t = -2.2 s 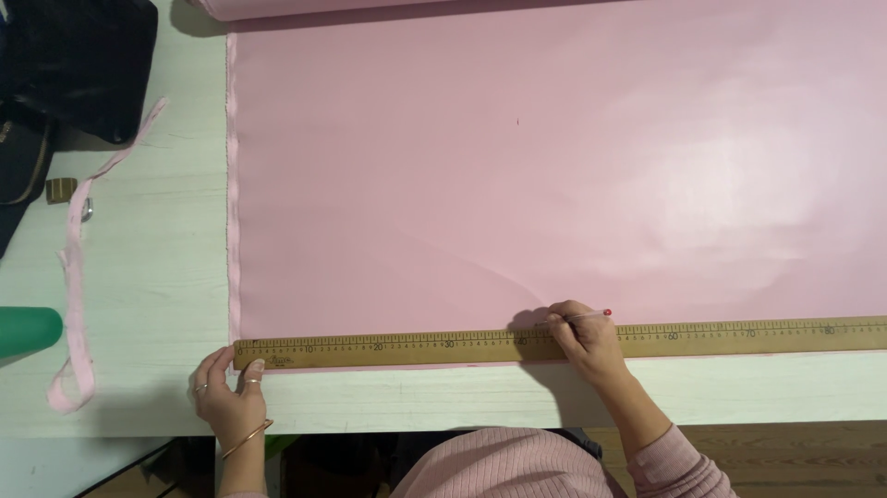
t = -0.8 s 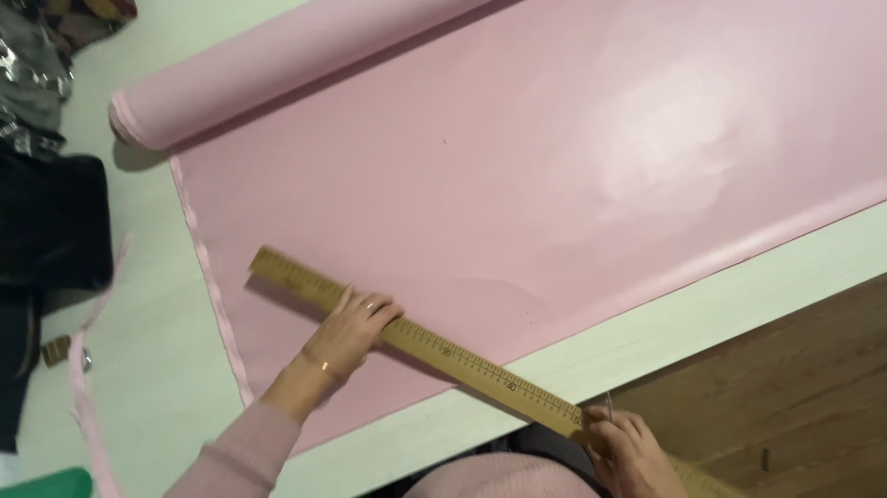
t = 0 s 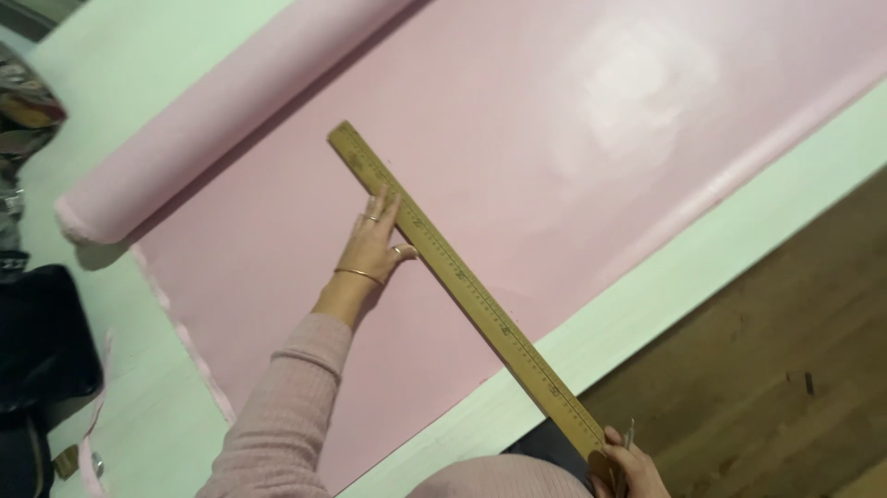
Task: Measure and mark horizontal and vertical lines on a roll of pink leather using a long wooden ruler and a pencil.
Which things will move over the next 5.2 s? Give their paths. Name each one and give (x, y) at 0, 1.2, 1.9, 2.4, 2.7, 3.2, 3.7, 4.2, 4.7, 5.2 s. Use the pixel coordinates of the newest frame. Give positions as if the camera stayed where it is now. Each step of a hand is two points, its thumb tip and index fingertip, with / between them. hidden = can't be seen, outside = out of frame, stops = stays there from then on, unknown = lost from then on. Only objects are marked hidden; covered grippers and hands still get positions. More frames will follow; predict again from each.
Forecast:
pen with red end: (631, 443) (619, 457) (616, 459) (615, 460) (615, 461) (615, 462) (587, 432) (562, 424) stops
left hand: (419, 256)/(397, 193) (413, 254)/(390, 191) (413, 256)/(388, 191) (412, 255)/(388, 192) (412, 254)/(389, 193) (411, 255)/(389, 195) (421, 266)/(383, 194) (418, 275)/(382, 191) stops
right hand: (595, 472)/(611, 445) (587, 471)/(603, 443) (586, 473)/(600, 443) (587, 477)/(598, 447) (585, 478)/(598, 448) (585, 478)/(597, 449) (553, 443)/(571, 401) (543, 431)/(552, 392) stops

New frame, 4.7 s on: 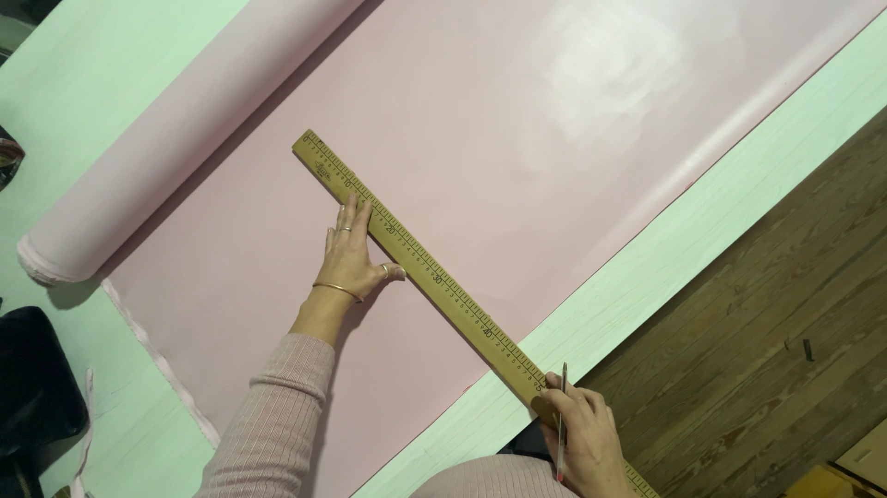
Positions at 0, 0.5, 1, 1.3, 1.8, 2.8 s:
long wooden ruler: (466, 308) (465, 307) (463, 305) (462, 304) (464, 302) (429, 281)
pen with red end: (561, 421) (563, 420) (580, 409) (566, 367) (558, 365) (414, 209)
right hand: (544, 430)/(549, 389) (539, 431)/(547, 388) (562, 401)/(559, 367) (544, 358)/(540, 352) (534, 355)/(535, 348) (398, 214)/(402, 207)

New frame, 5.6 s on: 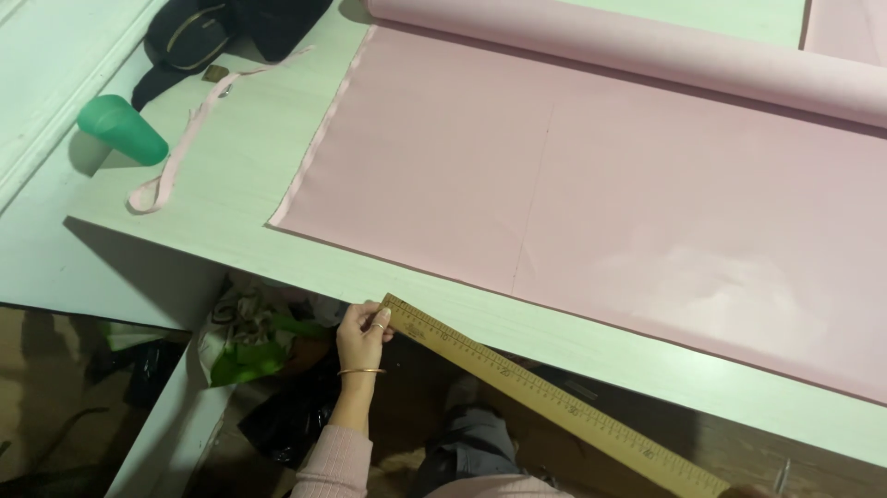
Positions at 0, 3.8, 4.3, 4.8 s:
long wooden ruler: (561, 407) (644, 299) (646, 304) (698, 319)
left hand: (387, 309)/(382, 307) (509, 296)/(504, 281) (509, 297)/(504, 281) (527, 299)/(521, 275)

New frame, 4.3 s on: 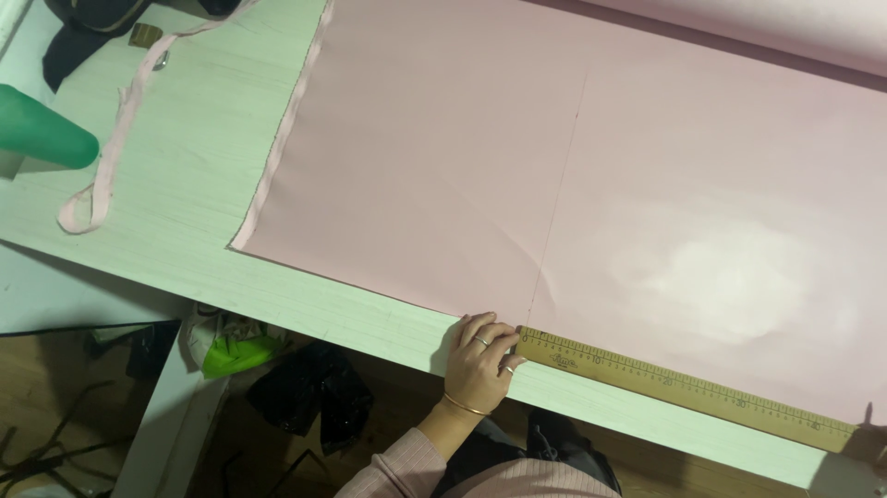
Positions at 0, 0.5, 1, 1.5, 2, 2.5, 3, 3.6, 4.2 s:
long wooden ruler: (696, 394) (759, 410) (794, 406) (801, 411) (759, 404) (750, 403) (748, 400) (750, 402) (758, 403)
pen with red end: hidden hidden outside (868, 432) (863, 406) (827, 396) stops
left hand: (522, 358)/(516, 340) (543, 362)/(537, 333) (519, 324)/(495, 298) (528, 327)/(488, 307) (553, 350)/(502, 311) (552, 348)/(507, 307) stops

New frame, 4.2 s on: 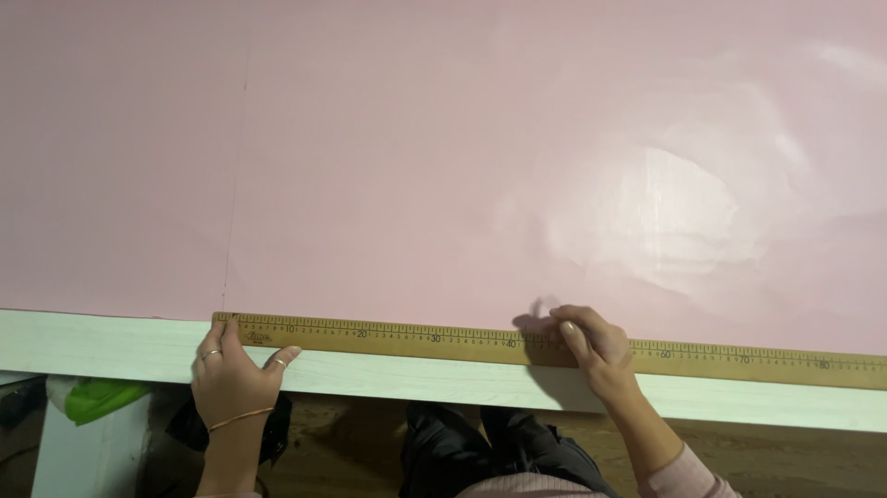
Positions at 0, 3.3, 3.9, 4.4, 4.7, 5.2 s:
long wooden ruler: (534, 350) (414, 137) (529, 148) (562, 175) (564, 179) (552, 195)
pen with red end: (579, 326) (609, 111) (616, 157) (625, 181) (632, 183) (617, 147)
left hand: (296, 351)/(230, 326) (229, 143)/(213, 128) (271, 166)/(216, 140) (280, 169)/(230, 158) (281, 176)/(232, 160) (283, 178)/(234, 151)
right hand: (562, 328)/(553, 324) (578, 149)/(584, 133) (599, 172)/(596, 149) (602, 201)/(604, 169) (603, 198)/(610, 167) (588, 147)/(587, 152)

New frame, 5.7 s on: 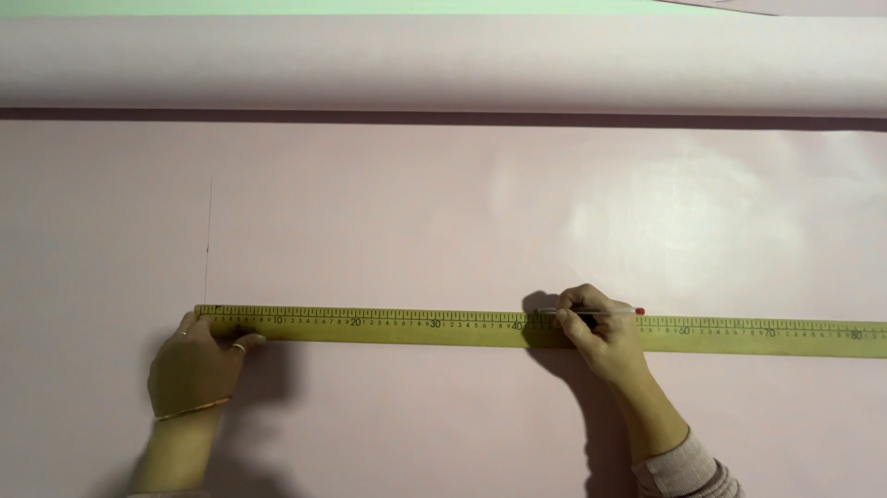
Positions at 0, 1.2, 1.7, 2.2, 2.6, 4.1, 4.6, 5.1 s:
long wooden ruler: (535, 331) (538, 335) (536, 327) (491, 310) (457, 288) (285, 251) (284, 250) (398, 245)
pen with red end: (593, 311) (602, 315) (596, 337) (604, 279) (636, 266) hidden hidden hidden
left hand: (259, 336)/(219, 324) (265, 336)/(223, 327) (272, 338)/(218, 316) (251, 349)/(219, 332) (229, 315)/(212, 298) (194, 274)/(187, 260) (194, 275)/(189, 262) (213, 270)/(194, 255)
right hand: (563, 311)/(561, 311) (568, 313)/(566, 314) (563, 353)/(574, 319) (590, 318)/(579, 296) (617, 282)/(610, 260) unknown

